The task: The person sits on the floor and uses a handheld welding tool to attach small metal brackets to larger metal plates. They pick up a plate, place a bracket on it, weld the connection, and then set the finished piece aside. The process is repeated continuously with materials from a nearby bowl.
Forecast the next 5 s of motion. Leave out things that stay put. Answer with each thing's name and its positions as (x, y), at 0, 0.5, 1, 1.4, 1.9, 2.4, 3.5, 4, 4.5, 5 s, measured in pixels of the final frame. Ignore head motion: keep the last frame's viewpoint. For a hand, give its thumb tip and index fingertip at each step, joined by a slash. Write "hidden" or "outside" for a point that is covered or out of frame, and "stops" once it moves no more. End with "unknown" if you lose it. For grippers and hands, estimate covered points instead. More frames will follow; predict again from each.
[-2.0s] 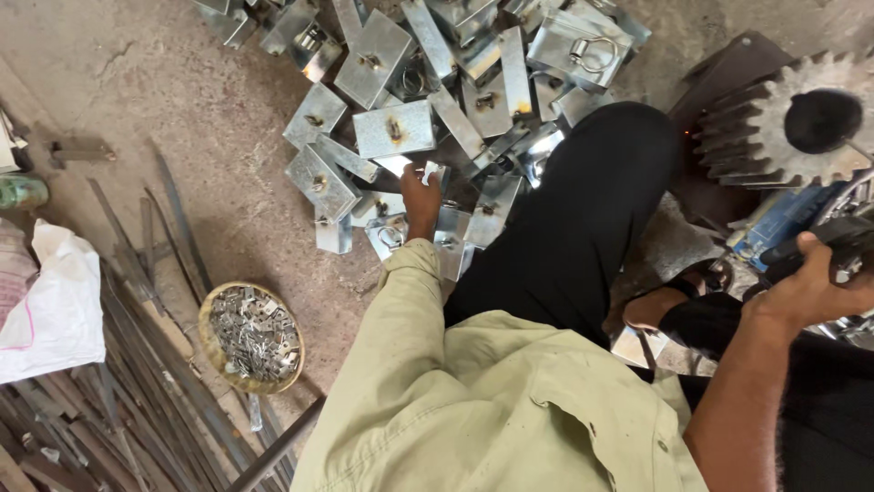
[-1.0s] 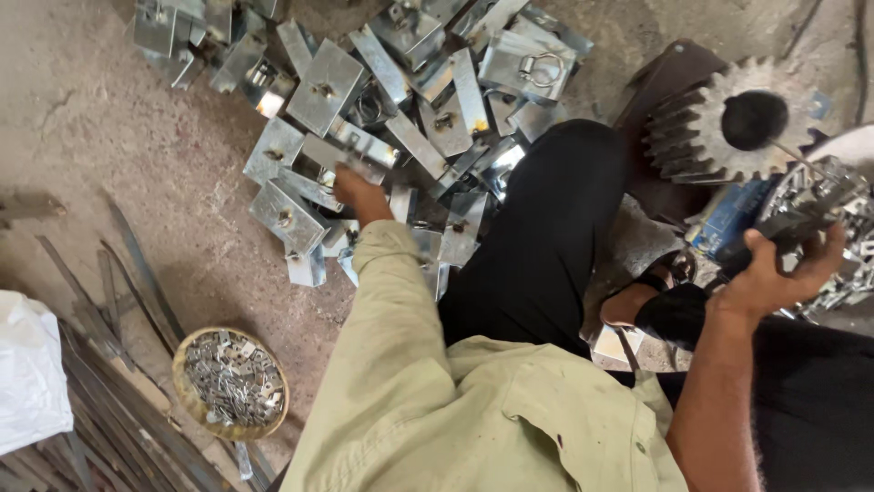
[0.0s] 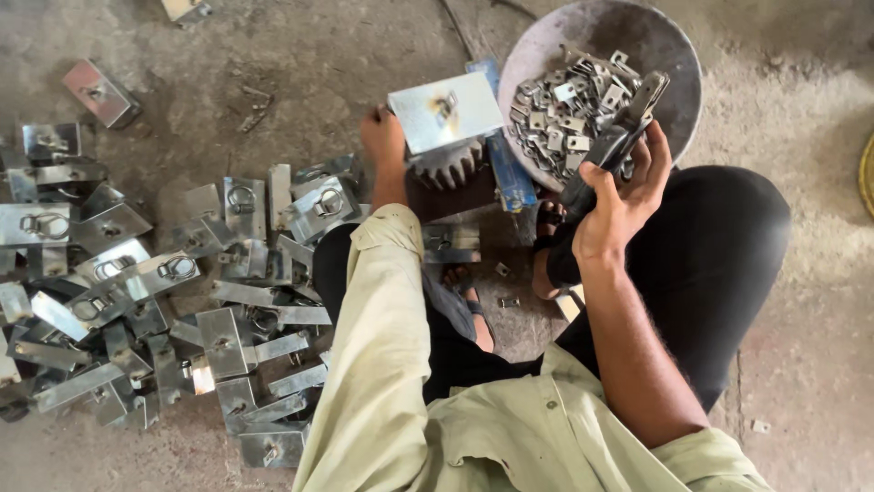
black welding electrode holder: (615, 144) (669, 124) (853, 142) outside outside outside (865, 122) (816, 130) (831, 158) (775, 176)
shiny metal box plate with weld mark: (445, 112) (444, 103) (430, 98) stops
left hand: (378, 102)/(380, 102) (445, 120)/(442, 124) (612, 133)/(613, 85) (653, 82)/(650, 37) (648, 100)/(647, 64) (652, 96)/(645, 66) (582, 156)/(592, 133) (574, 159)/(583, 133) (549, 144)/(549, 133) (504, 185)/(499, 179)
right hand: (586, 169)/(650, 121) (643, 143)/(720, 107) (850, 155)/outside outside outside/(872, 117) outside/(864, 117) (860, 138)/outside (800, 152)/(848, 132) (821, 174)/(872, 147) (771, 195)/(825, 172)

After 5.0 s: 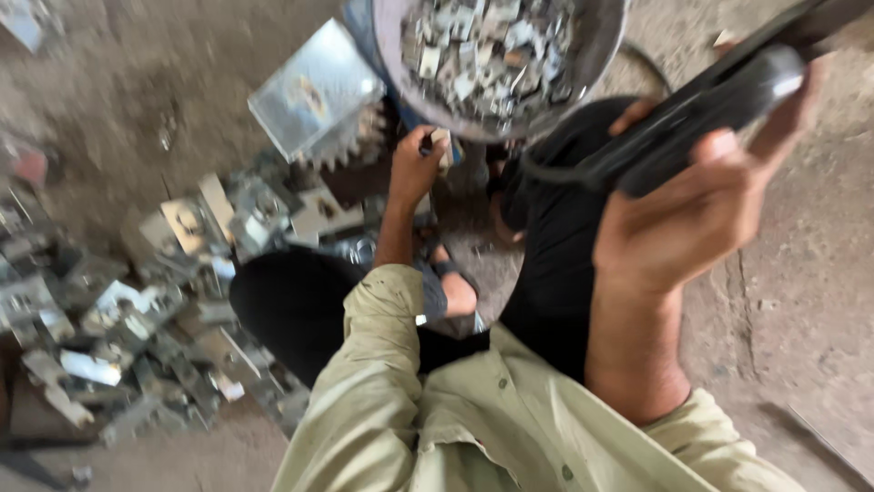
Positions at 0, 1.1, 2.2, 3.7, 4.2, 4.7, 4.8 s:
black welding electrode holder: (724, 102) (648, 50) (588, 97) (390, 129) (337, 170) stops
small metal bracket with hole: hidden hidden hidden (327, 171) (297, 150) (285, 154) (287, 153)
left hand: (444, 137)/(438, 129) (572, 72)/(572, 49) (516, 0)/outside (336, 169)/(329, 169) (298, 164)/(307, 160) (284, 165)/(299, 164) (285, 165)/(298, 164)
right hand: (715, 146)/(803, 67) (578, 132)/(706, 39) (540, 161)/(656, 67) (378, 172)/(419, 82) (338, 200)/(340, 131) (338, 206)/(332, 153) (337, 209)/(334, 152)

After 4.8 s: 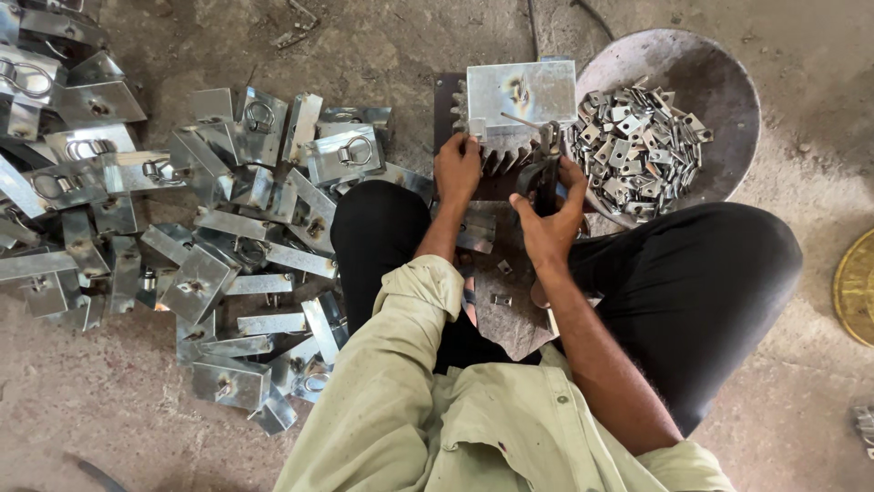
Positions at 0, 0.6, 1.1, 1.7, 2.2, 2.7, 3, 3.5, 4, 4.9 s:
black welding electrode holder: (544, 172) (532, 170) (532, 170) (532, 171) (534, 169) (563, 158) (587, 153) (601, 150) (598, 146) (523, 162)
shiny metal box plate with weld mark: (520, 94) (520, 94) (520, 94) (520, 94) (520, 94) (520, 94) (520, 94) (492, 107) (473, 84) (443, 80)
small metal bracket with hole: (477, 130) (479, 129) (478, 129) hidden hidden hidden (475, 131) (494, 164) (513, 128) hidden
left hand: (472, 136)/(473, 143) (475, 135)/(478, 143) (474, 134)/(479, 147) (472, 132)/(475, 140) (469, 134)/(467, 137) (472, 134)/(475, 140) (459, 120)/(450, 117) (432, 104)/(435, 116) (450, 118)/(456, 114) (445, 125)/(449, 119)
right hand: (514, 197)/(562, 161) (507, 198)/(550, 159) (506, 197)/(549, 158) (508, 197)/(543, 157) (507, 195)/(544, 154) (537, 182)/(589, 148) (557, 177)/(611, 146) (579, 165)/(638, 139) (562, 171)/(626, 143) (508, 182)/(541, 133)

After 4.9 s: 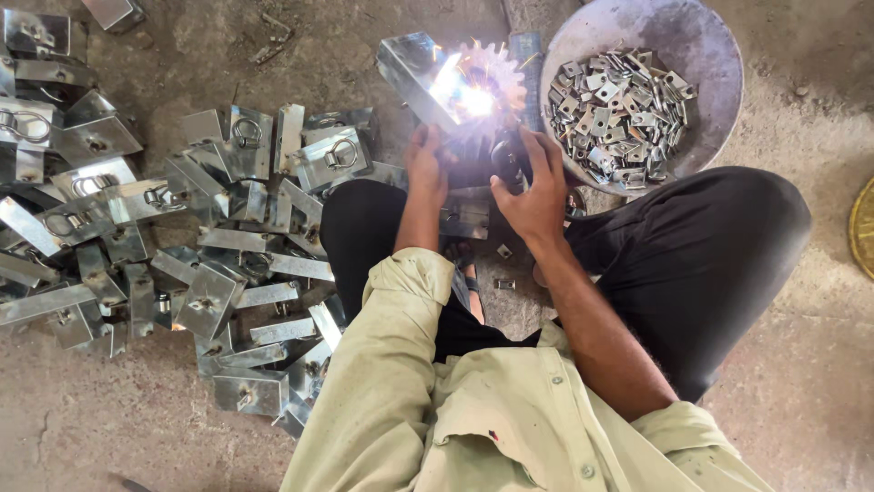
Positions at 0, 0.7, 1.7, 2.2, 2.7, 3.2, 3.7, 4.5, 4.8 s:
black welding electrode holder: (509, 157) (521, 155) (654, 116) (777, 128) (760, 116) (616, 126) (513, 150) (504, 152) (505, 152)
shiny metal box plate with weld mark: (426, 85) (432, 86) (446, 89) (488, 85) stops
small metal bracket with hole: hidden hidden (488, 41) (522, 36) stops
left hand: (433, 128)/(436, 122) (430, 131)/(436, 125) (477, 118)/(481, 120) (605, 139)/(587, 141) (591, 127)/(586, 109) (449, 133)/(448, 129) (454, 136)/(458, 147) stops
right hand: (497, 179)/(524, 127) (502, 176)/(526, 128) (626, 139)/(699, 101) (766, 136)/(828, 117) (751, 124)/(803, 101) (593, 150)/(655, 107) (495, 180)/(530, 137) (486, 183)/(520, 138) (487, 184)/(520, 140)

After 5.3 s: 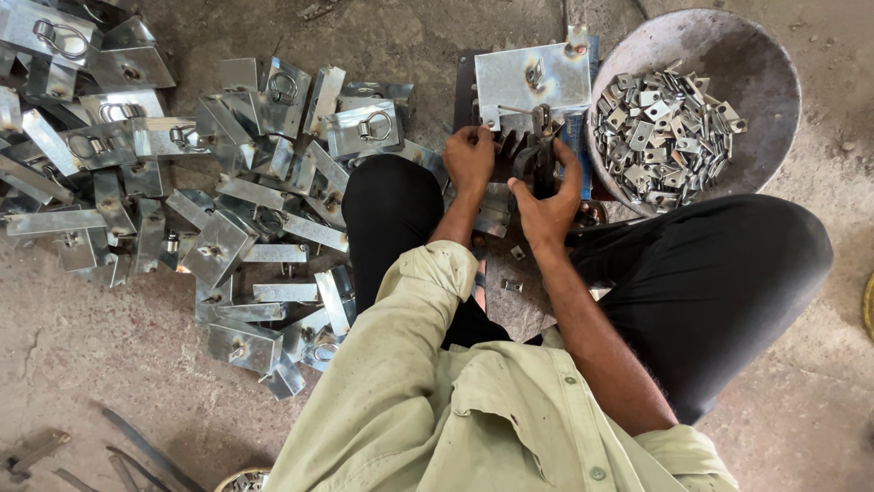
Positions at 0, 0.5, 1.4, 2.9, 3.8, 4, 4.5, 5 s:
black welding electrode holder: (539, 153) (537, 149) (544, 153) (645, 162) (577, 160) (580, 155) (552, 145) (552, 146)
shiny metal box plate with weld mark: (533, 81) (533, 81) (533, 81) (519, 101) (481, 55) (472, 61) stops
small metal bracket with hole: (578, 36) (578, 36) (578, 36) (529, 36) outside (425, 20) stops
small metal bracket with hole: (490, 119) hidden hidden (504, 158) (531, 87) (531, 81) hidden hidden
left hand: (485, 126)/(485, 132) (484, 126)/(485, 133) (484, 128)/(484, 132) (457, 81)/(459, 95) (469, 94)/(466, 80) (463, 102)/(459, 92) (471, 108)/(465, 98) (467, 108)/(461, 98)
right hand: (514, 181)/(556, 142) (512, 178)/(553, 137) (520, 180)/(552, 141) (638, 151)/(654, 145) (542, 179)/(609, 130) (538, 178)/(600, 126) (528, 175)/(582, 116) (526, 173)/(578, 114)

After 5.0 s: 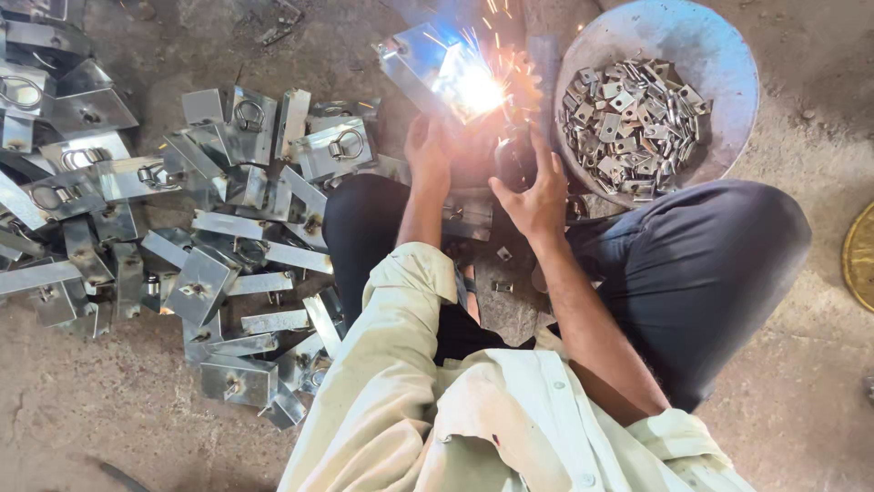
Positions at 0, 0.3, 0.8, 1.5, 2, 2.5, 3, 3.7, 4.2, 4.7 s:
black welding electrode holder: (515, 154) (517, 152) (520, 150) (585, 130) (572, 150) (570, 175) (568, 174) (557, 156) (567, 167) (601, 150)
shiny metal box plate with weld mark: (430, 75) (432, 76) (437, 81) (443, 76) outside hidden hidden hidden hidden hidden
shiny metal box plate with ring: (336, 148) (336, 148) (336, 148) (336, 148) (336, 148) (336, 148) (336, 148) (336, 148) (344, 151) (442, 22)
left hand: (433, 125)/(427, 115) (431, 127)/(424, 114) (433, 128)/(429, 116) (456, 109)/(448, 101) outside (304, 334)/(287, 324) (347, 290)/(341, 284) (386, 167)/(348, 144) (374, 155)/(337, 127) (403, 0)/outside
right hand: (493, 182)/(535, 122) (495, 182)/(538, 123) (497, 182)/(534, 126) (547, 147)/(604, 118) (539, 164)/(594, 126) (544, 178)/(595, 137) (545, 181)/(584, 137) (530, 185)/(580, 141) (534, 181)/(590, 139) (562, 164)/(621, 142)

